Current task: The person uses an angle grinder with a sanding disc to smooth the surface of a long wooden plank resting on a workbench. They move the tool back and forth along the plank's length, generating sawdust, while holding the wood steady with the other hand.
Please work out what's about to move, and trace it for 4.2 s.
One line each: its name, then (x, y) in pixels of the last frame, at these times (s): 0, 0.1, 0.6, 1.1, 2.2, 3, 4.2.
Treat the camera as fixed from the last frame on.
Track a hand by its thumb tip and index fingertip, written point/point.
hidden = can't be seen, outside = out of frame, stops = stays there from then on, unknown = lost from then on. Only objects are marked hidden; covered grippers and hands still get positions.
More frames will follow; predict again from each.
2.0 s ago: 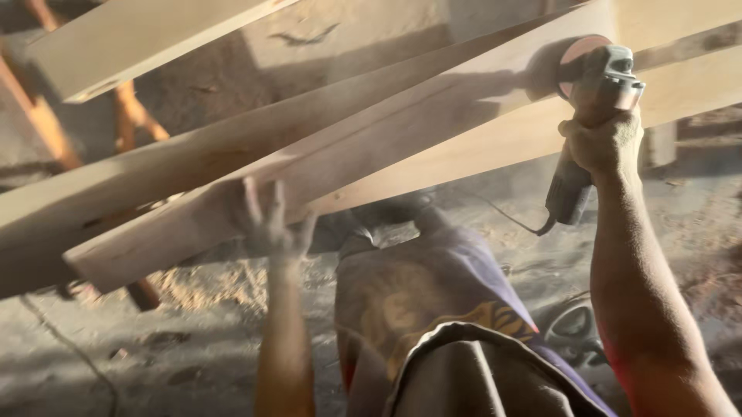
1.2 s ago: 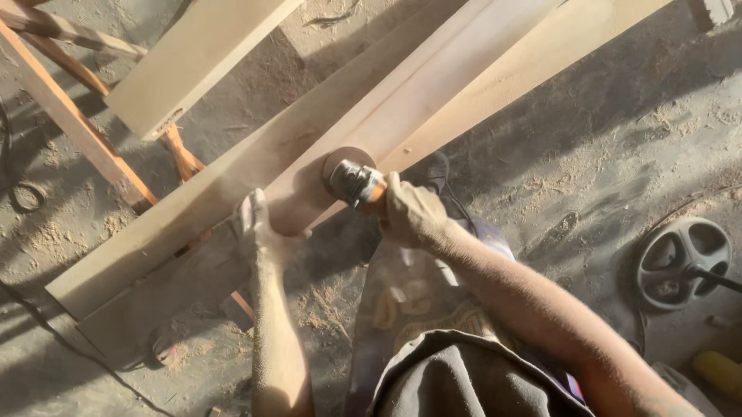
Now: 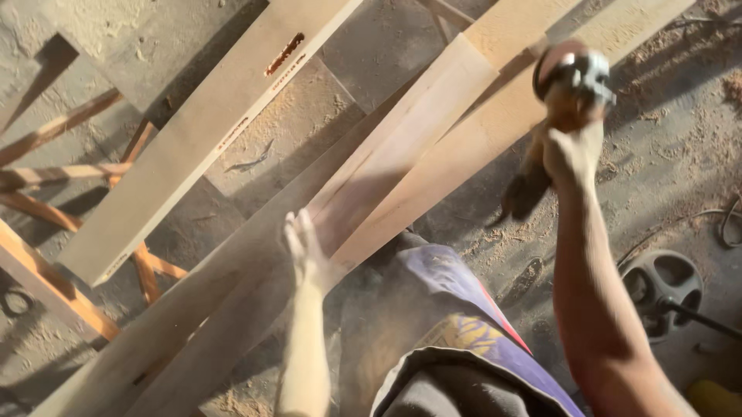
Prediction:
orange and black angle grinder: (561, 122) (563, 159) (566, 317) (560, 270) (528, 242) (482, 230) (511, 95)
short wooden plank with slot: (313, 237) (308, 240) (309, 328) (117, 401) (329, 253) (313, 232) (327, 219)
left hand: (355, 255)/(299, 205) (357, 244)/(304, 194) (331, 281)/(284, 240) outside (330, 281)/(292, 225) (336, 263)/(298, 206) (341, 246)/(311, 203)
right hand: (547, 130)/(576, 94) (550, 171)/(573, 142) (561, 306)/(567, 295) (557, 262)/(562, 253) (515, 243)/(522, 224) (465, 240)/(487, 207) (493, 110)/(527, 80)

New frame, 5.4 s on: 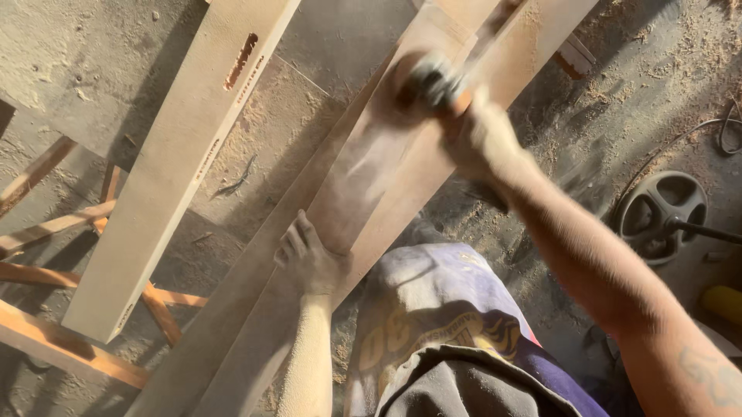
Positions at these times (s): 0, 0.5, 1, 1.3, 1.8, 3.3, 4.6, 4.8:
orange and black angle grinder: (460, 114) (492, 90) (444, 129) (479, 62) (434, 100) (436, 141) (534, 32) (555, 120)
right hand: (457, 128)/(459, 104) (484, 116)/(507, 81) (451, 138)/(468, 105) (470, 80)/(493, 43) (438, 113)/(453, 80) (449, 147)/(460, 122) (522, 54)/(540, 13) (540, 122)/(572, 71)

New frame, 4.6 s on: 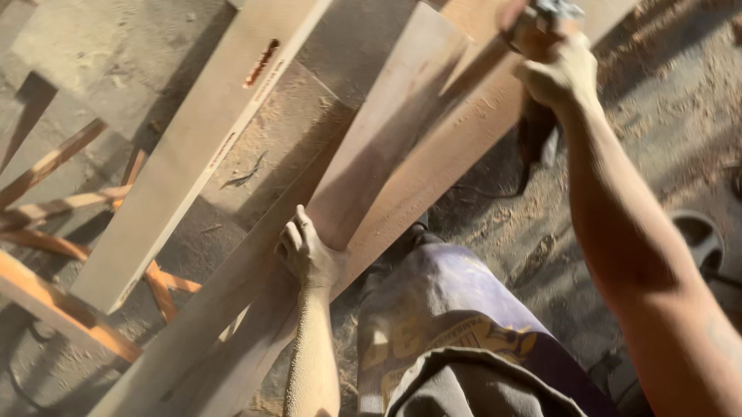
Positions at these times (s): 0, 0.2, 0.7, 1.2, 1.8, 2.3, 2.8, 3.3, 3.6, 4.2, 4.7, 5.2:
orange and black angle grinder: (540, 58) (555, 142) (517, 314) (504, 336) (522, 304) (525, 300) (554, 318) (546, 295) (507, 271) (354, 401) outside (248, 404)
short wooden plank with slot: (329, 226) (324, 235) (279, 237) (263, 248) (286, 266) (307, 274) (322, 261) (308, 291) (329, 263) (270, 326) (265, 336) (250, 349)
left hand: (345, 239)/(296, 205) (345, 245)/(300, 201) (320, 212)/(301, 175) (305, 231)/(269, 198) (301, 271)/(282, 238) (297, 221)/(259, 192) (331, 199)/(298, 184) (301, 326)/(263, 285) (298, 303)/(273, 271) (224, 375)/(175, 353) (218, 395)/(196, 380) (225, 413)/(216, 403)
right hand: (528, 78)/(547, 41) (540, 143)/(574, 97) (504, 307)/(518, 291) (492, 327)/(512, 311) (516, 294)/(532, 281) (521, 288)/(536, 277) (545, 308)/(562, 295) (540, 294)/(537, 284) (505, 263)/(492, 256) (352, 405)/(352, 385) outside/(299, 407) outside/(256, 386)

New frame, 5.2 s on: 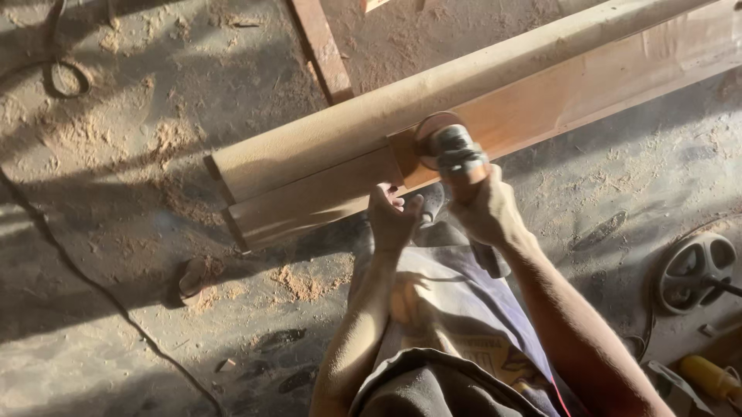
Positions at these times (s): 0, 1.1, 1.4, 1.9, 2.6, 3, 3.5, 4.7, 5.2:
orange and black angle grinder: (468, 185) (522, 142) (457, 164) (480, 163) (557, 156) (490, 186) (455, 202) (445, 234) (459, 214)
left hand: (414, 197)/(396, 187) (387, 176)/(395, 184) (393, 191)/(401, 180) (394, 191)/(410, 185) (388, 136)/(381, 125) (381, 112)/(383, 123) (369, 103)/(389, 115) (390, 147)/(391, 133) (375, 115)/(386, 124)
right hand: (459, 202)/(486, 169) (516, 146)/(535, 134) (445, 177)/(472, 152) (463, 173)/(491, 147) (541, 167)/(576, 140) (485, 199)/(506, 174) (451, 214)/(472, 189) (443, 252)/(466, 235) (451, 233)/(479, 220)

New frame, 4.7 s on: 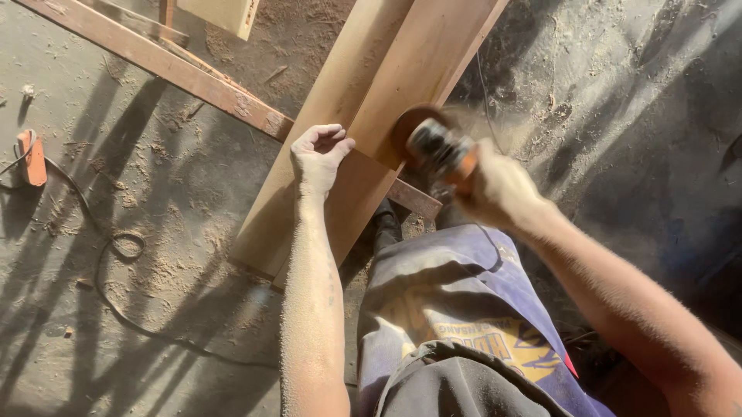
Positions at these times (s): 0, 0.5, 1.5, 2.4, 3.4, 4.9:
orange and black angle grinder: (461, 171) (461, 144) (437, 129) (442, 167) (498, 68) (430, 119)
left hand: (353, 134)/(344, 120) (317, 119)/(334, 116) (278, 156)/(292, 140) (328, 126)/(335, 132) (357, 98)/(351, 91) (427, 188)/(416, 180)
right hand: (472, 190)/(483, 157) (466, 168)/(486, 135) (447, 153)/(453, 117) (454, 185)/(458, 153) (506, 81)/(524, 49) (424, 137)/(437, 98)

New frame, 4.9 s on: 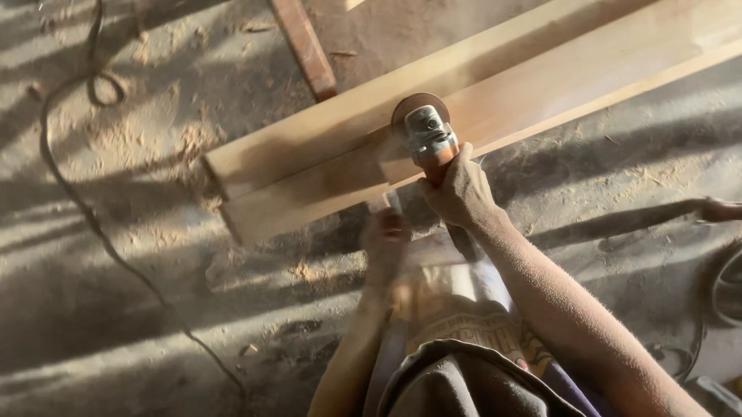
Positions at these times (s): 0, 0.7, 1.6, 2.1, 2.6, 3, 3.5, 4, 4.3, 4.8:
orange and black angle grinder: (441, 169) (593, 131) (446, 186) (503, 156) (484, 152) (642, 93) outside (619, 113) outside (719, 90)
left hand: (401, 218)/(397, 207) (619, 204)/(590, 150) (513, 220)/(464, 188) (535, 217)/(505, 176) (548, 196)/(516, 162) (693, 158)/(643, 111) outside/(708, 78) (671, 178)/(654, 153) outside (737, 165)/(704, 116)
right hand: (427, 178)/(455, 158) (573, 138)/(621, 107) (441, 198)/(446, 168) (486, 167)/(488, 169) (471, 163)/(486, 125) (628, 94)/(644, 69) (724, 47)/(729, 36) (625, 117)/(638, 97) (737, 73)/outside (708, 91)/(722, 69)

